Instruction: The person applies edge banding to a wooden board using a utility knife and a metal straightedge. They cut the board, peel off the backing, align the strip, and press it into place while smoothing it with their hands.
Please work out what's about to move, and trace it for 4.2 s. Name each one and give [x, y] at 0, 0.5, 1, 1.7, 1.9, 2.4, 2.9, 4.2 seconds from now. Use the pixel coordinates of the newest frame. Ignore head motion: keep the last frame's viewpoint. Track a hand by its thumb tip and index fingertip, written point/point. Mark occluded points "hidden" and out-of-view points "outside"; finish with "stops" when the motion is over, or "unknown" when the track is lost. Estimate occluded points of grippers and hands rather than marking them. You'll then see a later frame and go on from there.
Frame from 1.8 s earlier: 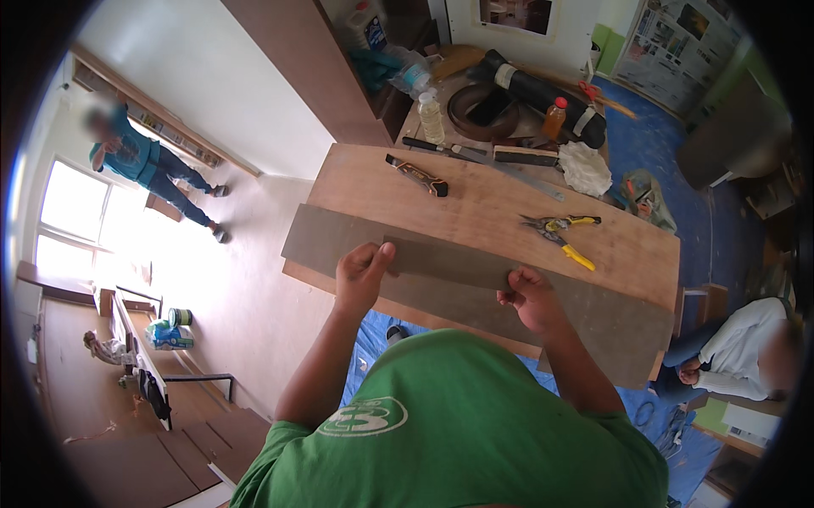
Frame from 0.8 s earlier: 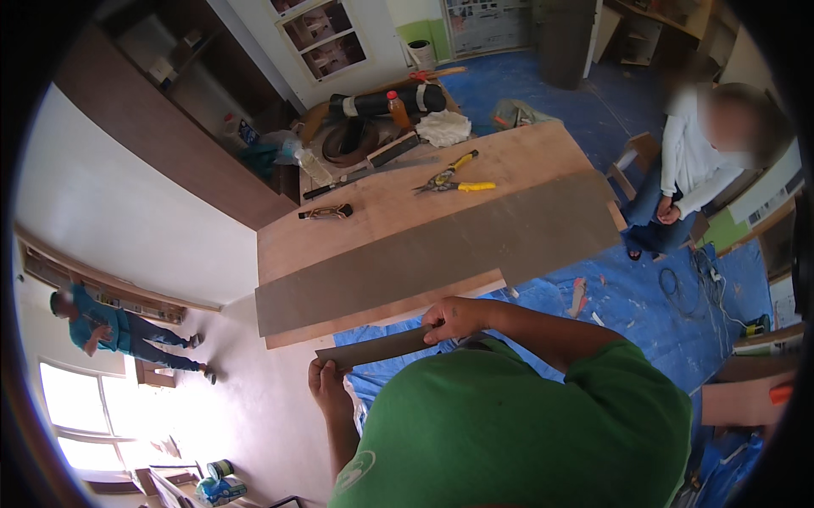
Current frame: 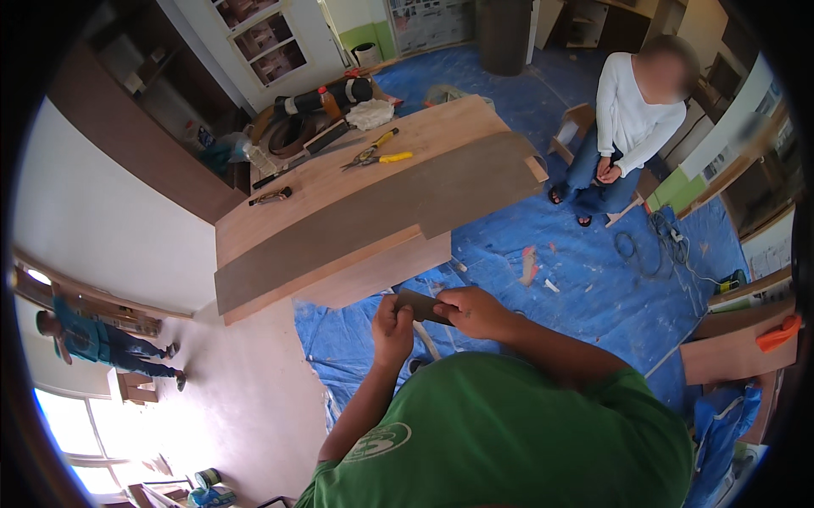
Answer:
short grey-brown laminate strip: [430, 309] [587, 268] [599, 231] [577, 118] [553, 83] [468, 89] [447, 113] [440, 112]
left hand: [406, 308]/[408, 305] [564, 257]/[563, 255] [579, 212]/[576, 211] [459, 135]/[447, 129] [430, 131]/[415, 129] [427, 138]/[409, 137] stops
right hand: [437, 310]/[444, 311] [587, 261]/[583, 266] [600, 232]/[598, 240] [586, 127]/[582, 128] [548, 100]/[545, 99] [464, 98]/[464, 107] [445, 122]/[448, 129] [438, 104]/[439, 109]

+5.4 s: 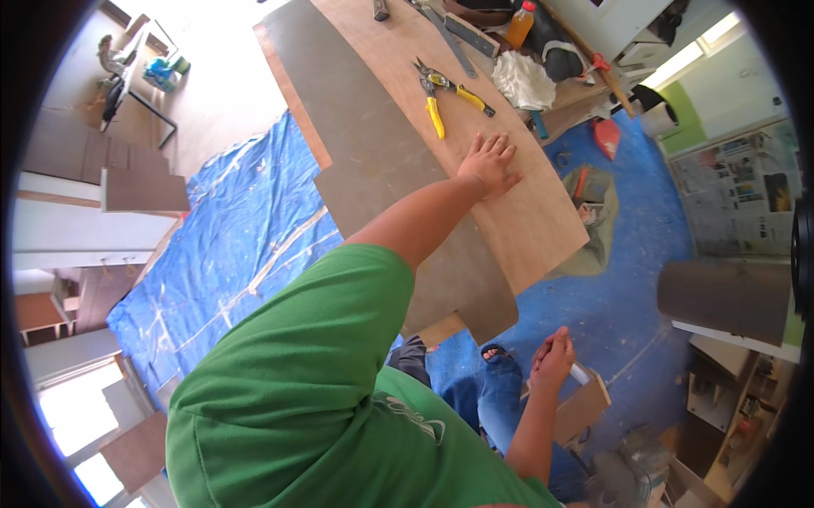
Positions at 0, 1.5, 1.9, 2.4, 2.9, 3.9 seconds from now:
long notched grey-brown laminate sheet: [375, 159] [375, 159] [382, 159] [370, 157] [358, 149] [352, 157]
left hand: [522, 177]/[515, 147] [259, 127]/[258, 127] [314, 22]/[321, 13] [310, 29]/[330, 16] [311, 32]/[330, 19] [312, 27]/[332, 9]
right hand: [562, 331]/[551, 337] [325, 138]/[335, 131] [307, 112]/[318, 116] [305, 69]/[315, 72] [322, 37]/[334, 31] [322, 34]/[337, 26]

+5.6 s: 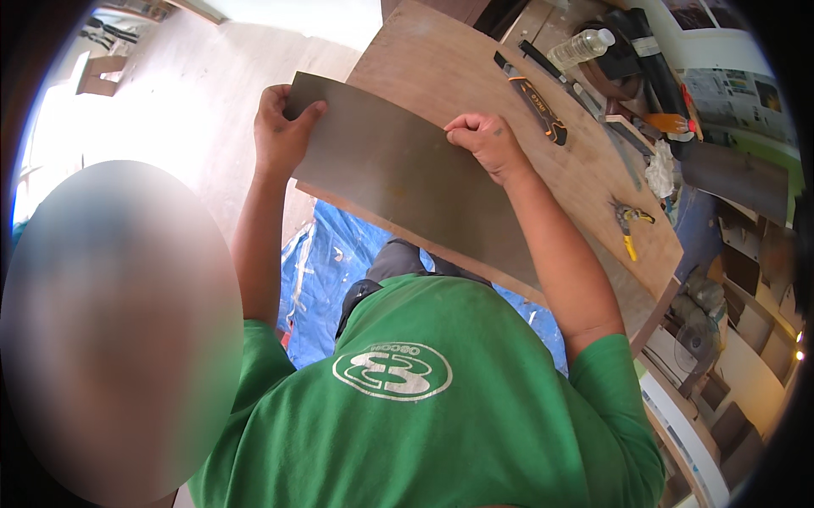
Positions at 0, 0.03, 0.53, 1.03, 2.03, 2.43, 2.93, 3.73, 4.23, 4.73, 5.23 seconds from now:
long notched grey-brown laminate sheet: [464, 203] [467, 206] [562, 245] [582, 272] [576, 259] [577, 272] [562, 252] [501, 219] [462, 182] [464, 184] [502, 211]
left hand: [321, 103]/[298, 92] [318, 105]/[295, 92] [286, 103]/[269, 86] [410, 156]/[414, 146] [409, 140]/[405, 140] [393, 136]/[388, 137] [384, 128]/[377, 129] [405, 119]/[395, 116] [426, 122]/[418, 113] [432, 125]/[419, 120] [416, 122]/[410, 119]
right hand: [448, 136]/[444, 133] [448, 138]/[443, 135] [429, 142]/[423, 136] [416, 155]/[418, 149] [430, 154]/[435, 151] [412, 147]/[417, 146] [425, 152]/[434, 139] [525, 261]/[531, 255] [545, 231]/[545, 231] [550, 234]/[550, 234] [534, 264]/[539, 262]

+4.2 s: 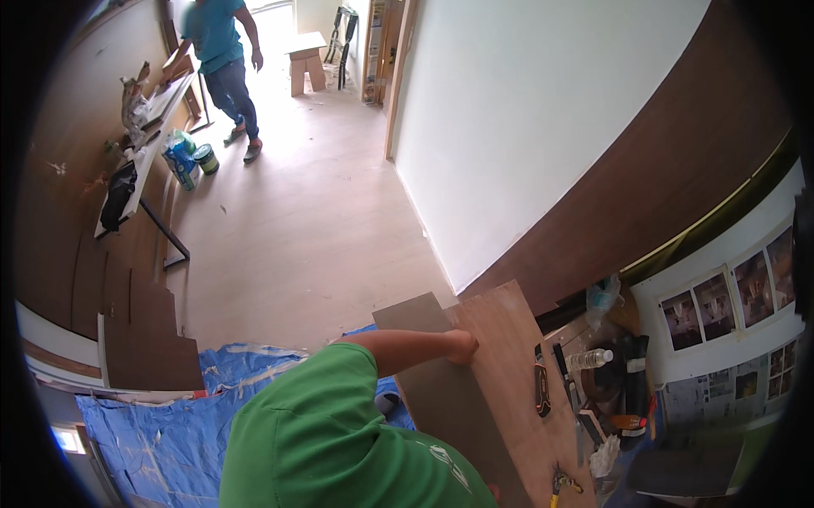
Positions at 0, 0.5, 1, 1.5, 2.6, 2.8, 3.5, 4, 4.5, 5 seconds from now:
long notched grey-brown laminate sheet: [455, 413] [455, 415] [464, 444] [460, 460] [468, 468] [469, 467] [463, 463] [444, 458] [432, 449] [427, 455]
left hand: [470, 361]/[467, 352] [472, 365]/[464, 357] [461, 356]/[458, 352] [457, 350]/[454, 346] [413, 276]/[404, 250] [406, 287]/[397, 277] [412, 312]/[410, 291] [402, 316]/[404, 297] [400, 325]/[398, 310] [390, 325]/[392, 315]
right hand: [486, 478]/[485, 479] [490, 482]/[488, 483] [468, 493]/[472, 494] [467, 488]/[473, 489] outside outside outside outside outside outside

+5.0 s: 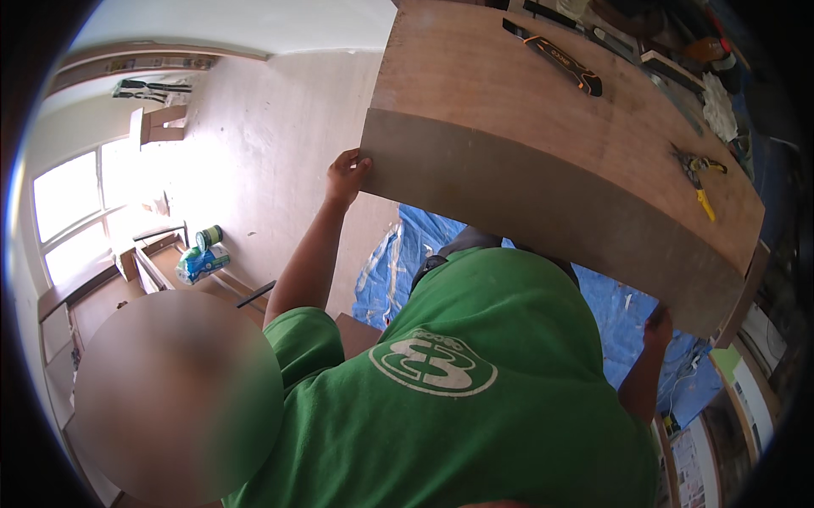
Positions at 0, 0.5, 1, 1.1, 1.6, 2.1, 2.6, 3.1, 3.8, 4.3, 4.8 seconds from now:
long notched grey-brown laminate sheet: [553, 210] [551, 204] [578, 214] [579, 213] [582, 209] [594, 209] [622, 240] [583, 235] stops
left hand: [367, 162]/[362, 151] [360, 157]/[355, 149] [347, 151]/[346, 149] [345, 149]/[346, 148] [346, 151]/[345, 149] [351, 145]/[351, 144] [338, 132]/[352, 137] [377, 240]/[379, 239] [456, 363]/[461, 368] [455, 368]/[455, 367] [435, 381]/[441, 384]
right hand: [659, 312]/[662, 307] [649, 313]/[659, 306] [662, 302]/[656, 304] [660, 301]/[654, 302] [656, 300]/[652, 301] [648, 308]/[635, 310] [595, 304]/[587, 312] [605, 323]/[601, 328] [616, 268]/[615, 272] [584, 292]/[585, 291] [564, 306]/[565, 300]

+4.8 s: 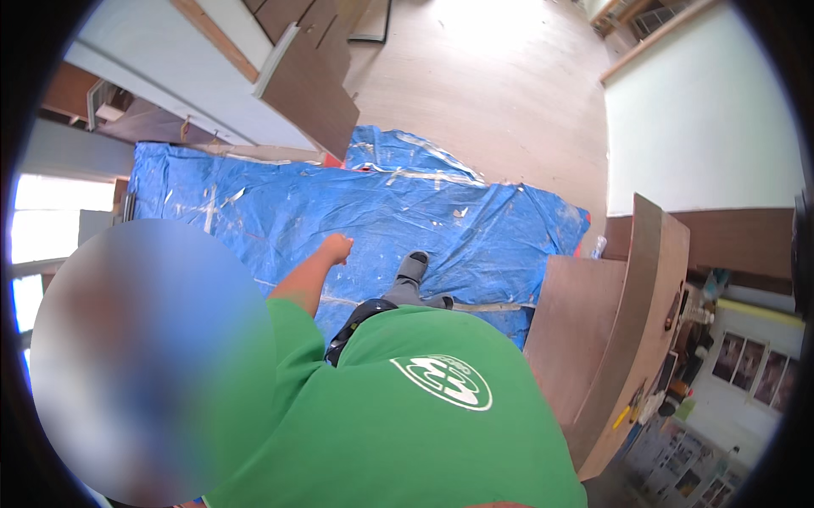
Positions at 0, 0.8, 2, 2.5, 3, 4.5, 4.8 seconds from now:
brown cabinet door with metal edge handle: [309, 95] [318, 95] [337, 100] [377, 99] [477, 117] [476, 43] [504, 132]
left hand: [355, 244]/[347, 253] [279, 92]/[261, 99] [332, 67]/[329, 69] [396, 59]/[392, 57] [557, 63]/[543, 50] outside outside
right hand: [519, 365]/[517, 363] [481, 342]/[482, 342] [395, 305]/[392, 312] [439, 291]/[435, 296] [520, 269]/[499, 269] [553, 192]/[534, 184] [562, 280]/[549, 271]

